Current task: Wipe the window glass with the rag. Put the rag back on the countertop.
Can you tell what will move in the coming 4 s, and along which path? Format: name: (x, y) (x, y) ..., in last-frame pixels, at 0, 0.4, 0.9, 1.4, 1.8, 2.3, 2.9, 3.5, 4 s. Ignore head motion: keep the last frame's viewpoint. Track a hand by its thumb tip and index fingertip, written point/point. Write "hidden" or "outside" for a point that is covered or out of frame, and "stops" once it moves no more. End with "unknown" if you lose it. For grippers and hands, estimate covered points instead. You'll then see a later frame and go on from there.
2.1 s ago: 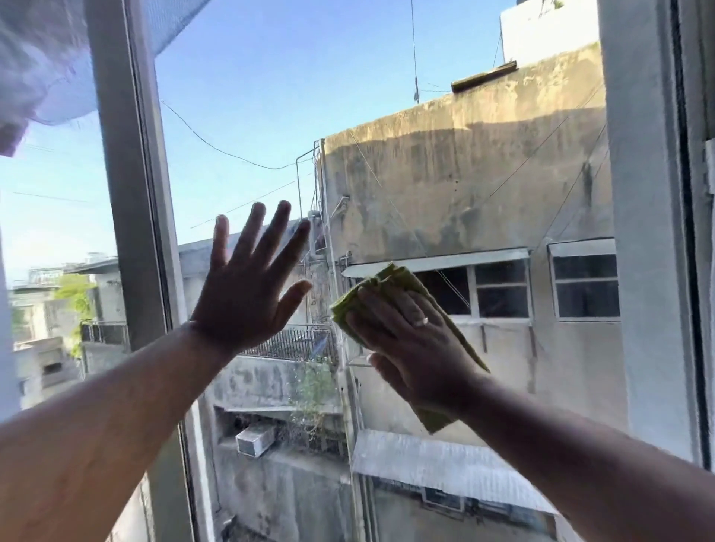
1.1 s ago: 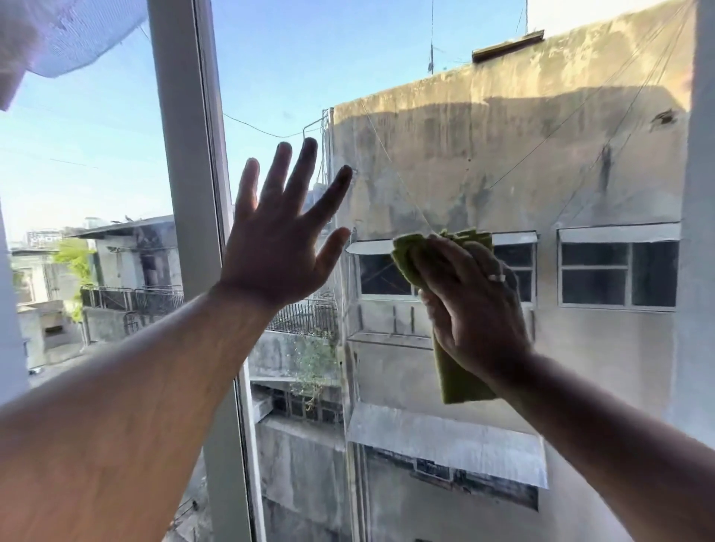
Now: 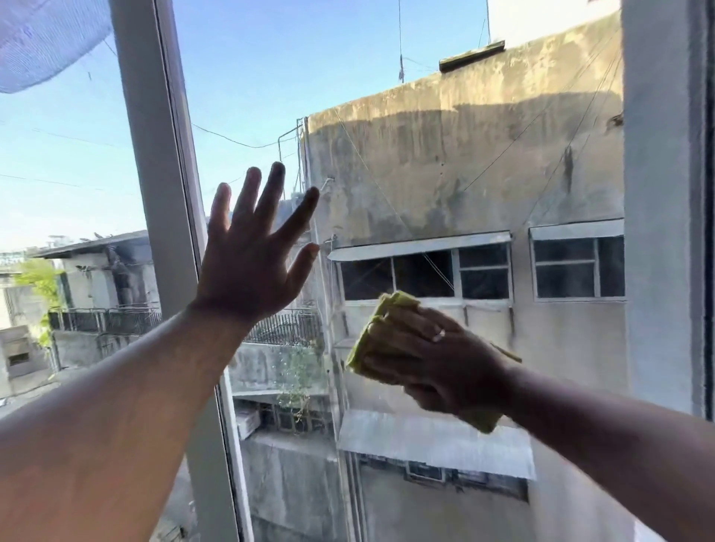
green folded rag: (425, 360) (434, 288) (484, 290) (364, 444) (480, 294) (563, 277) (527, 295) (408, 408) (419, 434)
left hand: (311, 241)/(306, 187) (301, 236)/(302, 186) (297, 234)/(296, 185) (297, 236)/(293, 184) (305, 243)/(296, 186) (369, 253)/(366, 201) (361, 250)/(366, 202) (383, 325)/(370, 259) (377, 420)/(364, 402)
right hand: (407, 367)/(366, 344) (400, 273)/(400, 226) (449, 281)/(422, 245) (360, 470)/(309, 444) (451, 278)/(473, 224) (540, 271)/(548, 215) (504, 291)/(475, 249) (394, 422)/(359, 394) (456, 428)/(459, 414)

